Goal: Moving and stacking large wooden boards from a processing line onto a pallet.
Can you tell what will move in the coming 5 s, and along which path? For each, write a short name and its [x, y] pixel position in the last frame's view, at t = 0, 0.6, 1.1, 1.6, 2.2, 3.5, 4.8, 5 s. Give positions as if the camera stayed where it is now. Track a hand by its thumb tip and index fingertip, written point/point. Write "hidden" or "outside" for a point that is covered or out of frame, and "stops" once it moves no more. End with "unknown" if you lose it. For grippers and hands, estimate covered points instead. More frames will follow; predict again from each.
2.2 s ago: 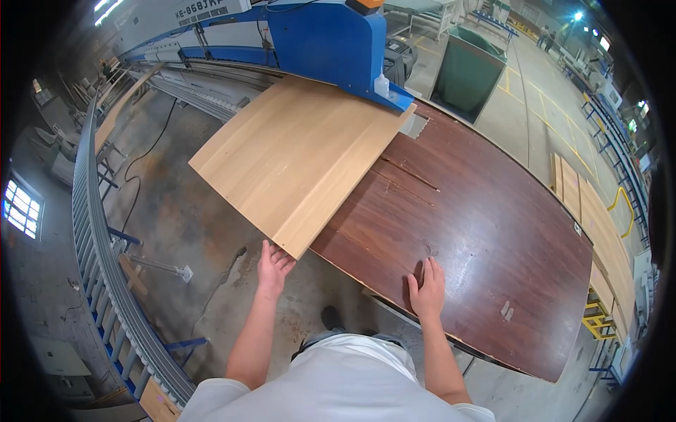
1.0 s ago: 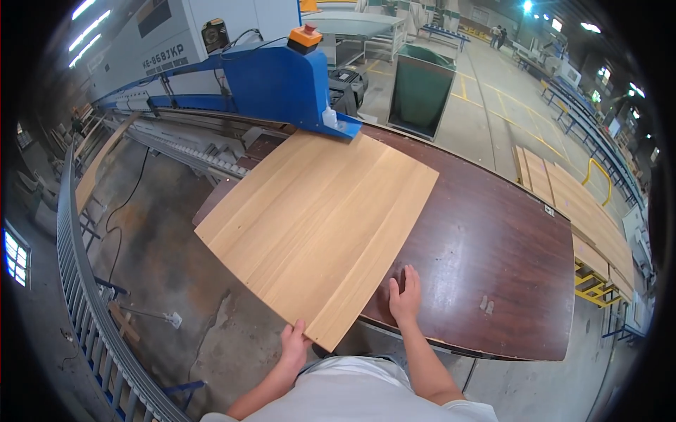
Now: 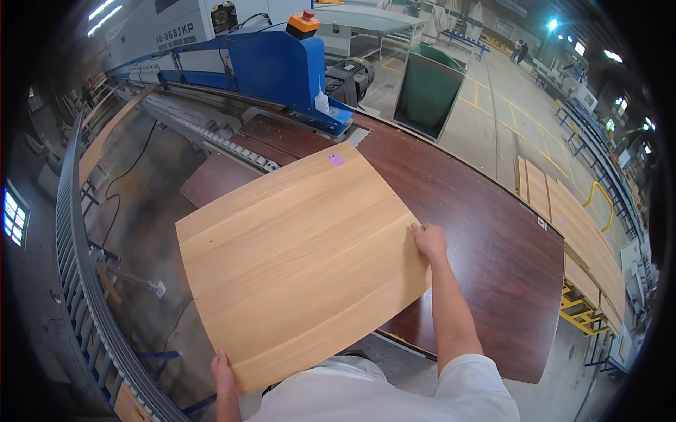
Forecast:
wide rectangular wooden board: [301, 264] [300, 274] [297, 273] [225, 336] outside outside outside outside
left hand: [219, 350]/[228, 351] [221, 361]/[229, 366] [217, 351]/[227, 352] [190, 410]/[211, 417] outside outside outside outside
right hand: [415, 227]/[424, 229] [414, 239]/[426, 239] [419, 232]/[424, 245] [400, 230]/[401, 232] [149, 371]/[160, 359] outside outside outside

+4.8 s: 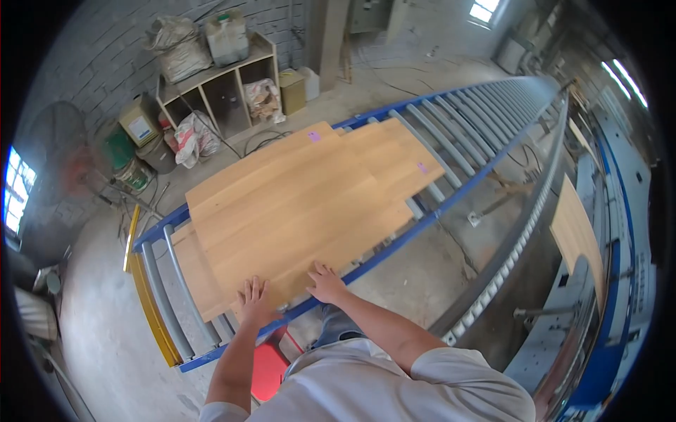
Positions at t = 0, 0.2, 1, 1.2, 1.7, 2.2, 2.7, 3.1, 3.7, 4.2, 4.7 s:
wide rectangular wooden board: [283, 211] [286, 216] [306, 222] stops
L-shaped wooden board with curved cutout: [576, 227] [576, 227] [576, 227] [576, 227] [576, 227] [576, 227] [576, 227] [576, 227] [539, 346] [530, 365] [528, 357]
left hand: [275, 312]/[263, 281] [259, 309]/[263, 285] [318, 361]/[315, 355] [346, 356]/[343, 350] [384, 373]/[381, 364] [340, 380]/[340, 374] [414, 366]/[410, 356] [483, 331]/[480, 314] [446, 349]/[443, 344] [443, 365]/[433, 367] [449, 348]/[432, 350]
right hand: [309, 289]/[311, 270] [299, 323]/[298, 308] [411, 418]/[404, 421] [423, 409]/[417, 412] [473, 387]/[467, 386] [473, 387]/[466, 385] [505, 387]/[499, 381] [501, 394]/[499, 387] [488, 399]/[484, 391] [478, 406]/[471, 405] [473, 416]/[466, 411]

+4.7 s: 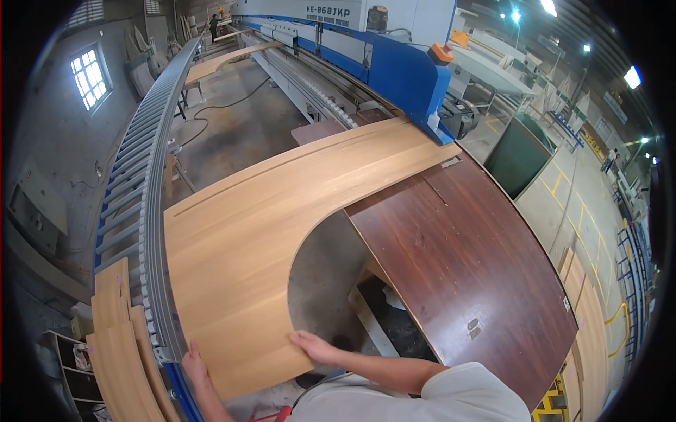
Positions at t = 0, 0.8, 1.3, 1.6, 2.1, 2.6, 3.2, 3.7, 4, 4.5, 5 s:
L-shaped wooden board with curved cutout: [259, 232] [271, 247] [224, 316] [213, 397] outside outside [123, 414] [125, 401] [122, 401] [129, 404] [136, 417]
left hand: [192, 342]/[200, 352] [177, 385]/[184, 405] outside outside unknown
right hand: [296, 327]/[294, 330] [387, 208]/[386, 205] [413, 243]/[400, 240] [407, 275]/[401, 254] [190, 366]/[182, 346] [109, 372]/[107, 364] [112, 340]/[112, 337] [114, 337]/[119, 337] [135, 371]/[144, 368] outside/[196, 421] [237, 380]/[245, 377]

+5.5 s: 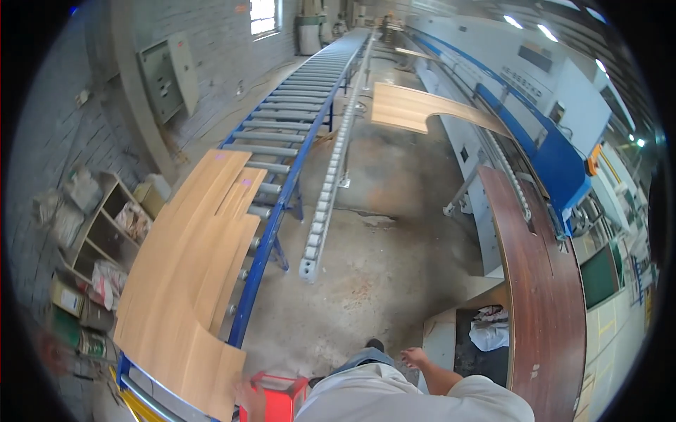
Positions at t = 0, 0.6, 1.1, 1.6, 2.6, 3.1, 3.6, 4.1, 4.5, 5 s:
L-shaped wooden board with curved cutout: [417, 105] [417, 105] [417, 105] [417, 105] [417, 105] [417, 105] [417, 105] [426, 201] [418, 206] [412, 217]
left hand: [259, 386]/[247, 378] [326, 358]/[325, 356] [328, 345]/[326, 345] [329, 368]/[329, 362] [324, 358]/[323, 358] [357, 311]/[360, 308] [382, 282]/[389, 277] [384, 295]/[386, 288] [401, 316]/[390, 307] [411, 324]/[392, 315]
right hand: [401, 353]/[401, 357] [434, 327]/[432, 332] [439, 330]/[437, 333] [438, 343]/[436, 347] [437, 342]/[434, 345] [445, 334]/[440, 336] [473, 283]/[463, 285] [490, 231]/[476, 235] [488, 221]/[483, 219] [495, 227]/[495, 228]

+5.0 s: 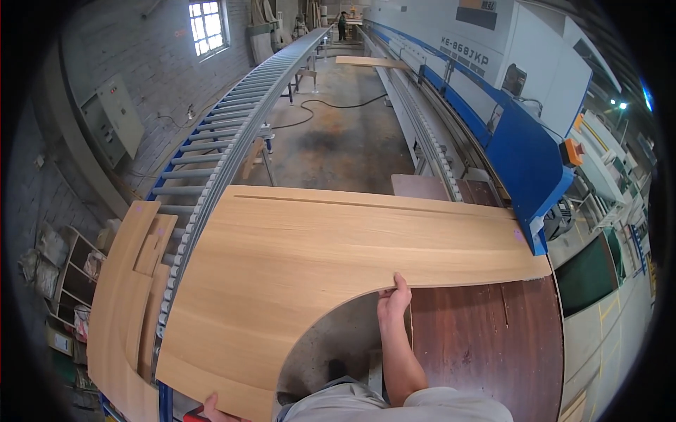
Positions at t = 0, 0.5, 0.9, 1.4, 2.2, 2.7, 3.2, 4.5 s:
L-shaped wooden board with curved cutout: [290, 264] [293, 281] [257, 306] [192, 326] [119, 371] [112, 363] [121, 358] [107, 354]
left hand: [230, 404]/[217, 389] [201, 410]/[205, 401] [170, 415]/[170, 399] outside outside outside [144, 417]/[149, 418] outside
right hand: [398, 274]/[400, 275] [385, 297]/[387, 297] [371, 330]/[372, 329] [347, 354]/[339, 347] [103, 319]/[103, 313] [103, 304]/[104, 304] [111, 296]/[112, 296] [135, 352]/[142, 355]

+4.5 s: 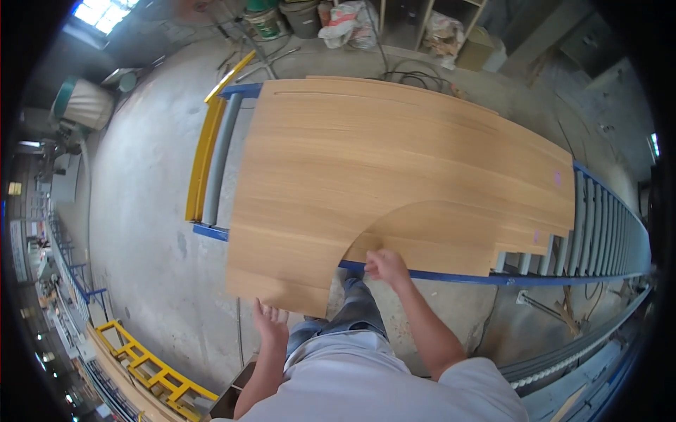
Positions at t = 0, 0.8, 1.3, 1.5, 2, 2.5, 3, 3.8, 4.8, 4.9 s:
L-shaped wooden board with curved cutout: [343, 174] [359, 204] [364, 239] [382, 232] [507, 330] stops
left hand: [255, 300]/[260, 295] [237, 242]/[244, 244] [241, 227]/[245, 223] [251, 223]/[248, 214] [302, 280]/[303, 273] [354, 352]/[356, 345] [344, 337]/[343, 328] [346, 339]/[345, 334] [374, 357]/[373, 351] [391, 372]/[390, 364]
right hand: [371, 251]/[369, 260] [322, 262]/[337, 256] [322, 290]/[337, 285] [355, 346]/[357, 343] [339, 396]/[335, 393] [363, 415]/[361, 410] [344, 415]/[342, 408] [333, 416]/[331, 409] outside outside

